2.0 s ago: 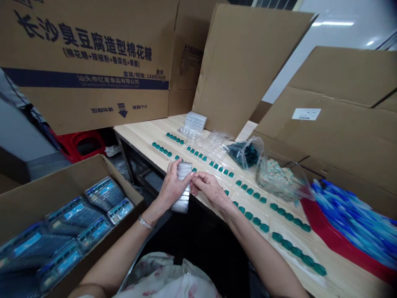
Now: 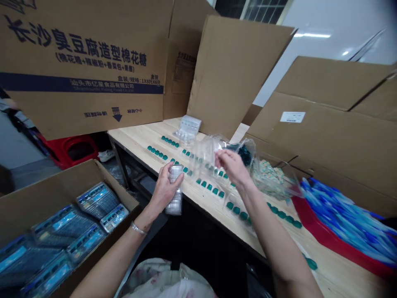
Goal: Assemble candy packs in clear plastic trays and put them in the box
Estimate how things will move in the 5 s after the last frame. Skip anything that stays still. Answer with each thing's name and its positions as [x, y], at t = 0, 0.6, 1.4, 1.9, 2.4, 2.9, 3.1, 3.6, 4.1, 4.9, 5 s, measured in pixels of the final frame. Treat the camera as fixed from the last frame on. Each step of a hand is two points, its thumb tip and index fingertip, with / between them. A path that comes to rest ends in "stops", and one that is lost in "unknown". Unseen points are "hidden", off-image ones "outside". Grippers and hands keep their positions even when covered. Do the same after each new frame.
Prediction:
stack of clear plastic trays: [175, 190] [178, 191] [177, 190] [178, 190] [175, 189] [178, 191] [178, 191] [179, 193] [179, 200] stops
clear plastic tray: [208, 155] [208, 145] hidden hidden hidden hidden hidden hidden hidden hidden hidden
left hand: [181, 174]/[174, 162] [182, 173]/[178, 162] [180, 172]/[177, 162] [183, 173]/[178, 162] [181, 174]/[174, 162] [182, 174]/[178, 163] [181, 173]/[178, 163] [186, 178]/[180, 164] [186, 182]/[182, 169] [189, 189]/[186, 172] [189, 190]/[187, 173]
right hand: [217, 153]/[216, 157] [186, 181]/[185, 186] [223, 143]/[223, 147] [185, 181]/[184, 186] [192, 184]/[192, 187] [185, 180]/[184, 186] [185, 178]/[185, 184] [187, 181]/[187, 186] [188, 187]/[188, 192] [192, 187]/[190, 188] [192, 187]/[190, 188]

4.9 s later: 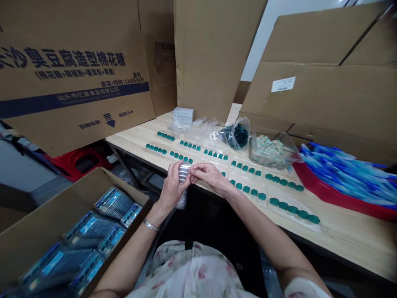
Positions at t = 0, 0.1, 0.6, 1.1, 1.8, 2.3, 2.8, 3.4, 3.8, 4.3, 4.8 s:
stack of clear plastic trays: [182, 184] [183, 184] [174, 184] [144, 115] [154, 123] [154, 123] [154, 123] hidden hidden hidden hidden
clear plastic tray: hidden hidden [187, 184] [209, 180] [213, 152] [221, 158] [259, 170] stops
left hand: [189, 175]/[184, 160] [190, 175]/[185, 161] [179, 172]/[173, 158] [157, 117]/[157, 105] [187, 127]/[193, 130] [214, 155]/[214, 145] [248, 157]/[249, 160] [249, 157]/[252, 157] [249, 159]/[252, 159] stops
right hand: [190, 171]/[190, 174] [191, 172]/[190, 173] [198, 170]/[197, 173] [232, 162]/[227, 161] [237, 150]/[235, 151] [245, 162]/[247, 157] [299, 155]/[295, 153] [286, 139]/[283, 141] [281, 140]/[278, 143] [281, 143]/[281, 143] [278, 146]/[277, 146]

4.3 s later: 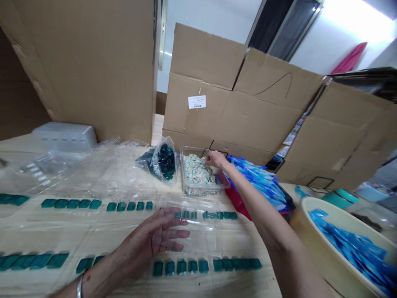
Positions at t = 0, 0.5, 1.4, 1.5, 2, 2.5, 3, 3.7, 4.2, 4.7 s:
right hand: [207, 162]/[207, 161] [205, 166]/[204, 166] [206, 167]/[204, 166] [208, 165]/[206, 164] [207, 166]/[205, 166] [199, 170]/[199, 169] [192, 170]/[189, 167] [191, 166]/[191, 164] stops

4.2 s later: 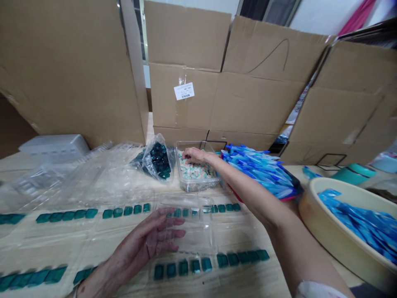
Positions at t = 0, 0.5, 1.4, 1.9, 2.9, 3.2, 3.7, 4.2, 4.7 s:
clear plastic tray: [184, 228] [183, 226] [181, 224] [181, 223] [174, 222] [174, 225] [166, 233] stops
small pale striped candy: hidden hidden hidden [185, 158] [183, 186] [170, 215] [155, 237] [158, 234] [157, 232]
left hand: [166, 219]/[174, 211] [165, 217]/[173, 209] [163, 216]/[172, 208] [163, 214]/[171, 207] [152, 207]/[167, 201] [150, 206]/[168, 203] [152, 209]/[169, 206] [153, 210]/[170, 213] [154, 208]/[171, 213]
right hand: [187, 163]/[184, 161] [187, 161]/[185, 160] [189, 162]/[184, 161] [186, 163]/[183, 162] [186, 194]/[187, 184] [174, 220]/[175, 207] [156, 236]/[153, 235] [162, 229]/[157, 232] [159, 226]/[160, 230]

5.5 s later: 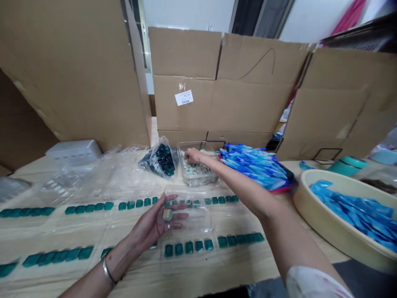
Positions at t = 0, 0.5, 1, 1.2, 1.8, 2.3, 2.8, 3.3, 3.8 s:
clear plastic tray: [187, 214] [186, 215] [186, 209] [184, 210] [186, 211] [183, 216] [182, 216] [187, 222] [189, 220]
left hand: [168, 196]/[177, 197] [169, 198]/[177, 198] [166, 195]/[177, 196] [164, 195]/[176, 196] [167, 198]/[177, 198] [166, 198]/[174, 200] [166, 200]/[174, 199] [170, 203]/[178, 201] [174, 205]/[180, 202]

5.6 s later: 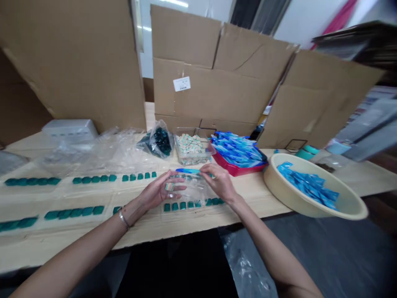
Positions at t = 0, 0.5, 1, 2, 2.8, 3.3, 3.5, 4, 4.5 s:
clear plastic tray: [185, 187] [184, 188] [185, 188] [177, 178] [181, 181] [179, 180] [182, 178] [168, 183] [44, 294]
small pale striped candy: [169, 186] [169, 188] [168, 188] hidden [167, 186] [166, 185] [166, 183] [147, 194] outside
blue pen-shaped candy tube: [188, 171] [187, 172] [188, 173] [177, 168] [179, 169] [178, 169] [180, 167] [164, 169] [41, 261]
small blue sachet: hidden hidden hidden [179, 177] [186, 185] [184, 185] [187, 183] [174, 188] [56, 297]
left hand: [170, 174]/[177, 174] [174, 179]/[177, 174] [174, 178]/[177, 175] [171, 177]/[175, 171] [171, 177]/[174, 173] [168, 173]/[173, 171] [164, 169]/[171, 170] [145, 180]/[153, 176] outside/[11, 287]
right hand: [198, 174]/[196, 175] [282, 167]/[275, 165] [284, 183]/[276, 178] [182, 175]/[186, 169] [191, 182]/[185, 181] [190, 183]/[189, 183] [203, 154]/[201, 152] [189, 143]/[190, 149] [135, 195]/[129, 192]

